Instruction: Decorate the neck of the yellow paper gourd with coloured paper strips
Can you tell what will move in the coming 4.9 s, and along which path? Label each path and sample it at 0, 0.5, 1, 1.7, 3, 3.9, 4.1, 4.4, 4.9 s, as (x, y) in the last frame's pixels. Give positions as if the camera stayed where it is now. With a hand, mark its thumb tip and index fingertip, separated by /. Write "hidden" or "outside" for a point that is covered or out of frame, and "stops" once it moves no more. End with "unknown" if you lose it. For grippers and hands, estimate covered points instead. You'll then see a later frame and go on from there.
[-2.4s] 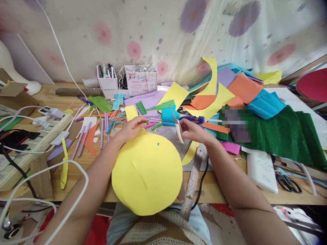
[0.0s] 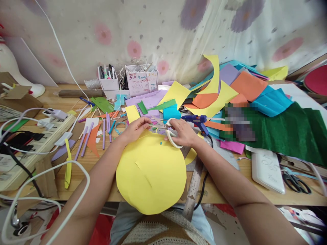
white-handled scissors: (168, 129) (166, 129) (166, 130) (166, 130) (166, 132) (170, 124) (173, 123) (176, 129) (179, 136)
left hand: (150, 124)/(151, 125) (151, 124)/(153, 126) (152, 124)/(152, 128) (153, 125)/(148, 131) (153, 129)/(152, 130) (151, 122)/(152, 126) (151, 124)/(153, 126) (140, 115)/(144, 116) (126, 108)/(128, 114)
right hand: (166, 135)/(170, 130) (165, 134)/(170, 130) (165, 135)/(171, 131) (164, 136)/(170, 131) (163, 138)/(169, 132) (168, 127)/(176, 126) (173, 127)/(180, 128) (177, 133)/(183, 133) (181, 136)/(179, 132)

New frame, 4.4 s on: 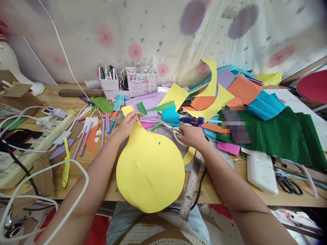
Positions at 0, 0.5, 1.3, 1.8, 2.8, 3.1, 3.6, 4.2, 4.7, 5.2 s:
white-handled scissors: (175, 130) (177, 137) (176, 135) stops
yellow paper gourd: (150, 167) (150, 167) (149, 167) (140, 165) (124, 162) stops
short green paper roll: hidden hidden (126, 126) hidden hidden hidden (147, 105) (148, 120) (143, 125) (145, 127)
long green paper strip: (164, 107) (164, 107) (164, 107) (164, 107) (163, 102) (150, 98) stops
left hand: (139, 116)/(144, 117) (126, 109)/(127, 115) (137, 125)/(134, 127) unknown
right hand: (176, 134)/(181, 134) (179, 137)/(177, 133) (152, 128)/(153, 127) (161, 124)/(160, 118) (184, 110)/(180, 112) (188, 104)/(186, 107) (175, 108)/(175, 108) (150, 110)/(153, 112) (146, 121)/(142, 121) (148, 121)/(147, 121)

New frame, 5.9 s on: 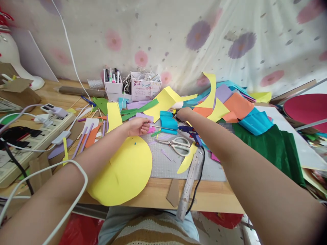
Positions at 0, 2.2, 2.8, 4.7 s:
yellow paper gourd: (123, 166) (148, 177) (152, 177) (152, 177)
short wooden stick: hidden hidden (148, 124) (155, 126)
left hand: (150, 121)/(149, 122) (144, 119)/(140, 122) (148, 118)/(147, 119) unknown

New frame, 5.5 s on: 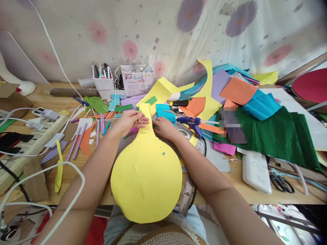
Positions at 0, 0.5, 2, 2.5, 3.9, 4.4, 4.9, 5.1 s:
blue hot glue gun: (191, 122) (191, 122) (191, 122) (191, 122) (191, 122) (190, 117) (184, 116) (181, 119)
small green paper strip: hidden (156, 120) (153, 120) (158, 117) (160, 134) stops
short wooden stick: (150, 121) (150, 121) hidden hidden (149, 117) (154, 119) (156, 123) (156, 126)
left hand: (143, 115)/(145, 118) (153, 118)/(151, 120) (152, 116)/(151, 118) (159, 123)/(155, 122) (154, 123)/(151, 113) (158, 127)/(157, 113) (159, 131)/(159, 116) (160, 132)/(159, 117)
right hand: (155, 128)/(153, 128) (155, 118)/(159, 118) (154, 122)/(154, 122) (157, 119)/(158, 121) (177, 138)/(183, 140) (187, 123)/(189, 123) (181, 121)/(183, 126) (177, 124)/(181, 127)

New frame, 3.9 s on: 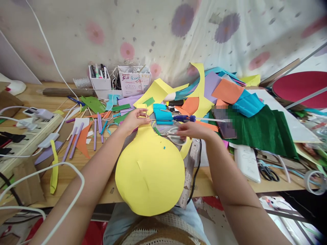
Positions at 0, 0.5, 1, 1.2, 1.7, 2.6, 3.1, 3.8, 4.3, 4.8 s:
blue hot glue gun: (186, 119) (186, 115) (181, 112) (178, 116) (177, 117) (178, 114) (179, 112) (178, 115) (193, 106) (186, 119)
short wooden stick: (147, 115) (152, 117) (153, 121) (154, 124) (154, 123) (155, 122) (155, 122) (155, 123) (151, 116) (149, 114)
left hand: (152, 121)/(149, 111) (156, 124)/(154, 111) (157, 128)/(156, 115) (158, 129)/(157, 115) (157, 129)/(157, 115) (157, 129)/(157, 115) (158, 129)/(157, 115) (158, 129)/(157, 116) (155, 122)/(152, 109) (154, 120)/(150, 107)
right hand: (174, 134)/(180, 137) (183, 120)/(185, 121) (178, 118)/(179, 124) (174, 121)/(178, 124) (174, 123)/(178, 126) (174, 119)/(179, 123) (175, 117)/(181, 123) (174, 121)/(181, 125) (185, 110)/(185, 115) (181, 122)/(185, 125)

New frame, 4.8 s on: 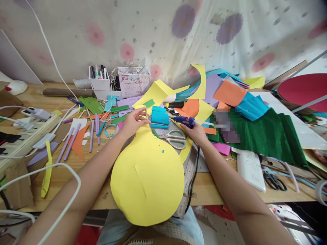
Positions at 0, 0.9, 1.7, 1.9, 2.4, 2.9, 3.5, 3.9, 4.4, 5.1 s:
small green paper strip: (155, 133) (153, 127) (155, 124) (154, 124) (155, 122) (156, 123) (156, 122) (157, 123) (155, 124) (154, 125)
short wooden stick: (147, 116) (148, 118) (151, 117) (151, 117) (150, 118) (151, 120) (152, 123) (155, 124) (152, 125) hidden
left hand: (151, 122)/(148, 109) (152, 124)/(149, 111) (152, 122)/(153, 111) (154, 123)/(153, 112) (154, 125)/(153, 112) (156, 127)/(155, 115) (156, 130)/(157, 118) (158, 132)/(159, 118) (155, 132)/(157, 119) (153, 131)/(156, 119)
right hand: (180, 125)/(185, 127) (155, 129)/(159, 131) (154, 121)/(158, 126) (153, 120)/(158, 126) (154, 121)/(159, 124) (156, 119)/(160, 121) (156, 120)/(160, 121) (154, 124)/(160, 121) (154, 124)/(158, 124) (154, 124)/(157, 123)

